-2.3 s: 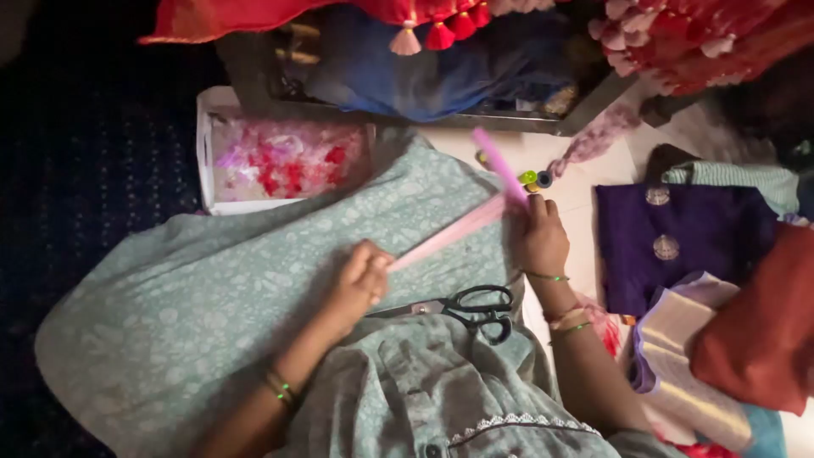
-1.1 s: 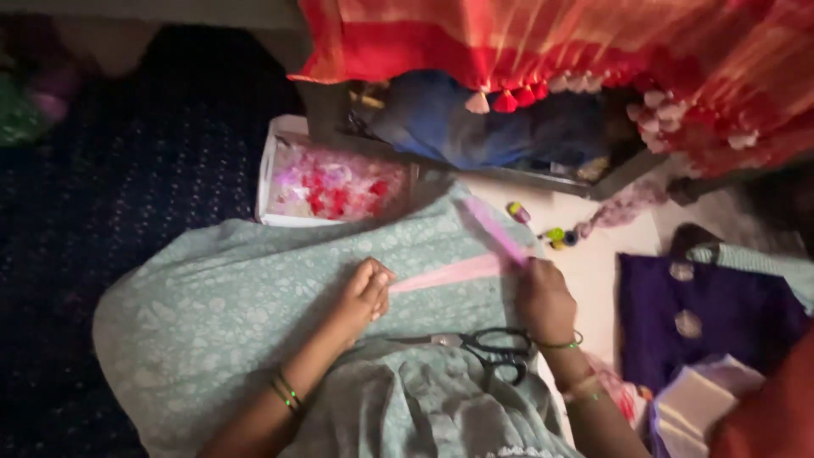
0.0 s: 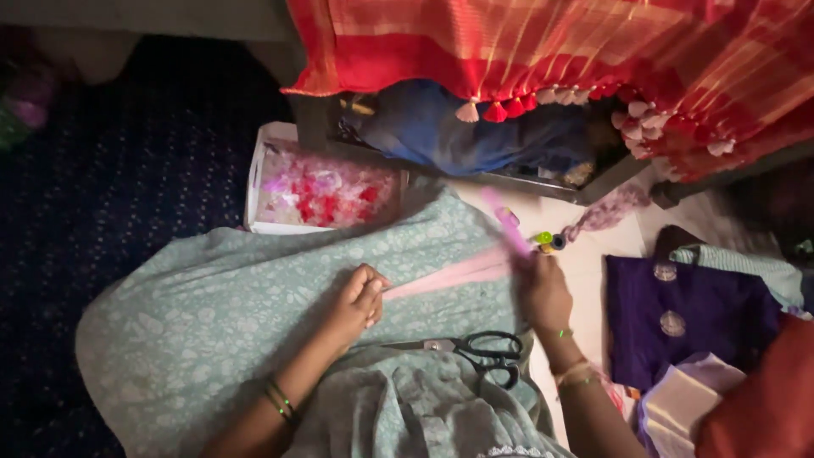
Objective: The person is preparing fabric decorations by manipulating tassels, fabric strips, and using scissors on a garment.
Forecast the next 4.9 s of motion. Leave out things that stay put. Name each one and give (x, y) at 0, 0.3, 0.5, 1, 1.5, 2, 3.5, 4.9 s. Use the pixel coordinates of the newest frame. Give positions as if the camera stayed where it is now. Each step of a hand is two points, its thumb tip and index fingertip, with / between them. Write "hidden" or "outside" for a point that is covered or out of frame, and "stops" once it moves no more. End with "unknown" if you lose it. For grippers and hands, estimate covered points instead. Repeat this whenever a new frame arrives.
pink comb: (506, 223) (541, 221) (507, 225) (579, 226) (494, 235) (553, 233) (429, 346) (429, 346)
light pink thread bundle: (448, 276) (455, 278) (448, 278) (461, 274) (449, 277) (454, 270) (429, 289) hidden
red and gold saree with tassels: (534, 45) (534, 45) (534, 45) (534, 45) (534, 45) (534, 45) (534, 45) (556, 46)
left hand: (380, 284)/(386, 291) (382, 285)/(387, 292) (380, 283)/(387, 290) (386, 284)/(392, 291) (374, 280)/(380, 286) (369, 278)/(376, 284) (429, 305)/(431, 264) (465, 195)/(468, 186)
right hand: (526, 268)/(533, 256) (547, 260)/(554, 258) (532, 274)/(535, 258) (571, 262)/(575, 261) (530, 280)/(527, 266) (553, 275)/(554, 269) (430, 292)/(422, 281) (485, 195)/(476, 205)

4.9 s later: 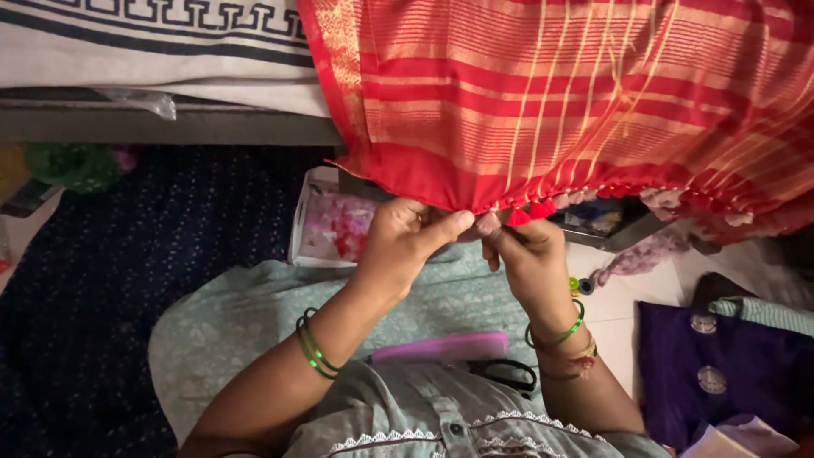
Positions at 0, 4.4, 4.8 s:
left hand: (464, 220)/(468, 213) (451, 205)/(463, 199) (459, 208)/(476, 209)
right hand: (486, 223)/(480, 231) (811, 187)/outside (683, 175)/(692, 141)

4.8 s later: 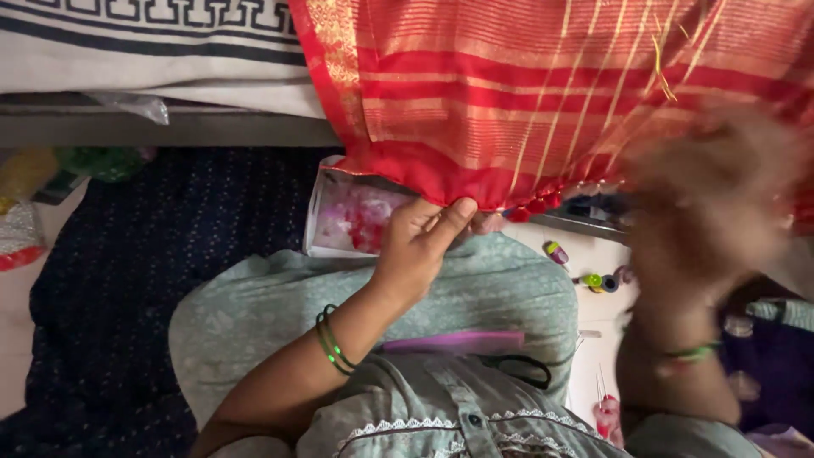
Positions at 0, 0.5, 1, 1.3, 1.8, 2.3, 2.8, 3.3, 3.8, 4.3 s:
pink comb: (453, 342) (453, 342) (453, 342) (453, 342) (453, 342) (453, 342) (453, 342) (453, 342) (440, 349) (465, 322)
light pink thread bundle: (464, 233) (477, 236) (492, 239) (489, 214) (594, 164) (627, 265) (456, 223) (455, 234) (453, 230) (443, 230)
red and gold saree with tassels: (547, 102) (549, 90) (553, 98) (557, 87) (560, 83) (556, 91) (541, 90) (547, 94) (552, 94) (549, 87)
left hand: (467, 206)/(485, 207) (467, 197)/(472, 214) (483, 209)/(506, 212) (483, 182)/(501, 203) (472, 177)/(475, 208) (471, 216)/(484, 199) (458, 198)/(473, 207) (453, 199)/(455, 191) (471, 189)/(472, 169) (468, 183)/(481, 193)
right hand: (706, 173)/(718, 135) (499, 210)/(516, 210) (560, 175)/(570, 178) (563, 163)/(582, 161) unknown

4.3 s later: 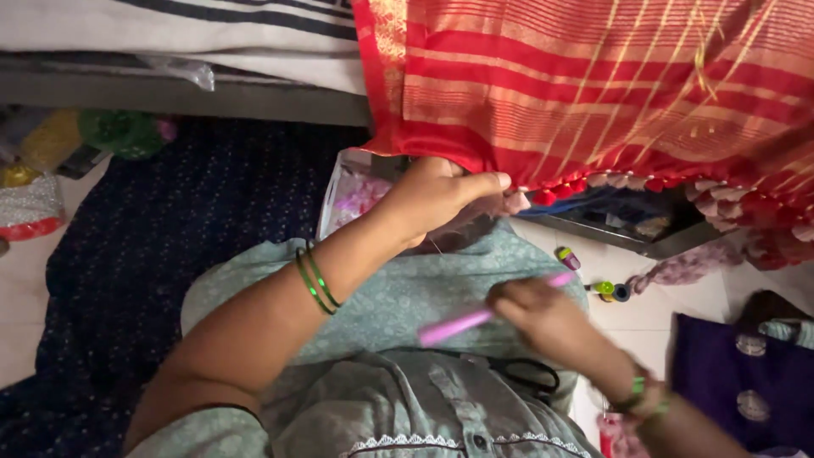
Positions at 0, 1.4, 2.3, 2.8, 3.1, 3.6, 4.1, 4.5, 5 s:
pink comb: (490, 312) (575, 239) (453, 340) (462, 348) stops
light pink thread bundle: (473, 221) (488, 215) (502, 223) (488, 222) (496, 222) (487, 235) (486, 231) stops
left hand: (502, 176)/(513, 187) (504, 185)/(503, 198) (503, 203)/(513, 216) (488, 232)/(495, 230) (504, 203)/(511, 206) (493, 213)/(486, 199) (492, 216)/(486, 208) (495, 208)/(500, 211) (494, 198)/(504, 204)
right hand: (511, 316)/(495, 302) (578, 245)/(559, 220) (486, 353)/(478, 327) (506, 199)/(494, 215) (497, 219)/(493, 215) (503, 203)/(497, 202) (512, 194)/(503, 189) (501, 220)/(487, 213) (732, 95)/(734, 90)

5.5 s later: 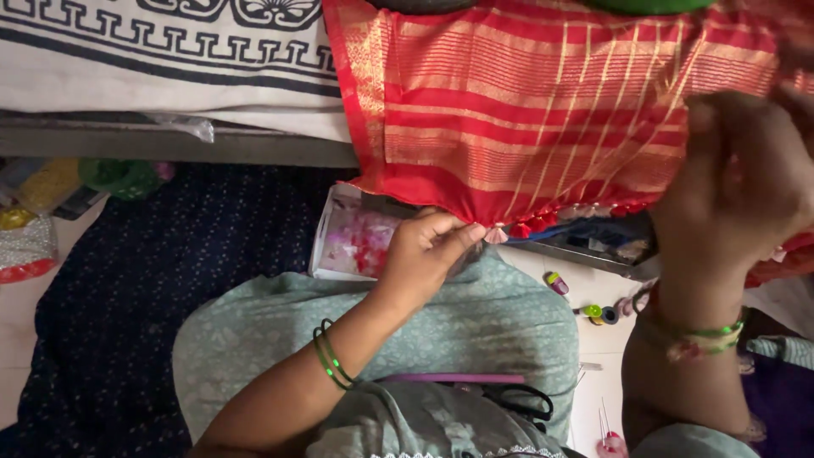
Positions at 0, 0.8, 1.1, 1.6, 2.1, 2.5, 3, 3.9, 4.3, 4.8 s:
light pink thread bundle: (471, 257) (474, 245) (482, 244) (473, 258) (487, 248) (478, 254) (460, 264) (456, 247) (455, 264) hidden
red and gold saree with tassels: (560, 114) (571, 113) (568, 115) (566, 121) (565, 123) (562, 122) (576, 109) (572, 112) (565, 120) (569, 118)
short gold thread: hidden hidden hidden (463, 240) (472, 241) (472, 259) hidden hidden (480, 240) hidden
left hand: (479, 230)/(480, 234) (463, 217)/(473, 225) (472, 218)/(480, 226) (477, 228)/(487, 231) (481, 221)/(490, 231) (481, 226)/(487, 238) (485, 243)/(478, 256) (476, 234)/(475, 223) (467, 240)/(471, 232) (466, 241)/(465, 231)
right hand: (700, 124)/(689, 114) (768, 320)/(763, 303) (705, 299)/(698, 286) (484, 300)/(480, 258) (498, 311)/(511, 269) (480, 298)/(480, 288) (509, 221)/(499, 208) (486, 203)/(468, 189) (499, 245)/(502, 232) (494, 239)/(473, 231)

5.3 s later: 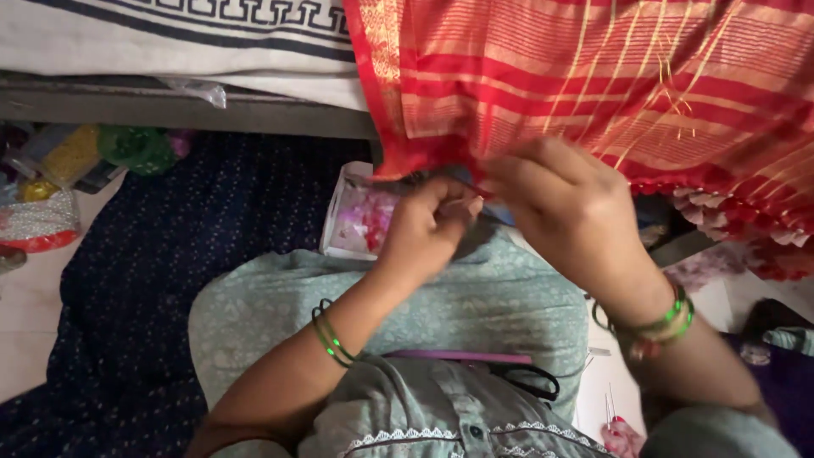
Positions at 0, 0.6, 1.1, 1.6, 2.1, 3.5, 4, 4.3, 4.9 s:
light pink thread bundle: hidden (472, 237) (480, 233) (488, 228) (486, 234) hidden hidden hidden (486, 241)
short gold thread: hidden (494, 215) (497, 206) (499, 197) (494, 199) (497, 204) (499, 205) (500, 205) (493, 202)
left hand: (473, 204)/(470, 198) (478, 213)/(479, 205) (481, 207)/(480, 195) (493, 210)/(487, 200) (492, 205)/(485, 205) (494, 219)/(494, 211) (486, 210)/(476, 206) (494, 219)/(492, 216) (507, 242)/(501, 230)
right hand: (493, 188)/(490, 166) (530, 234)/(513, 224) (502, 179)/(490, 166) (511, 199)/(507, 196) (506, 202)/(505, 202) (522, 207)/(511, 193) (508, 209)/(499, 192) (520, 216)/(520, 203) (508, 225)/(508, 218)

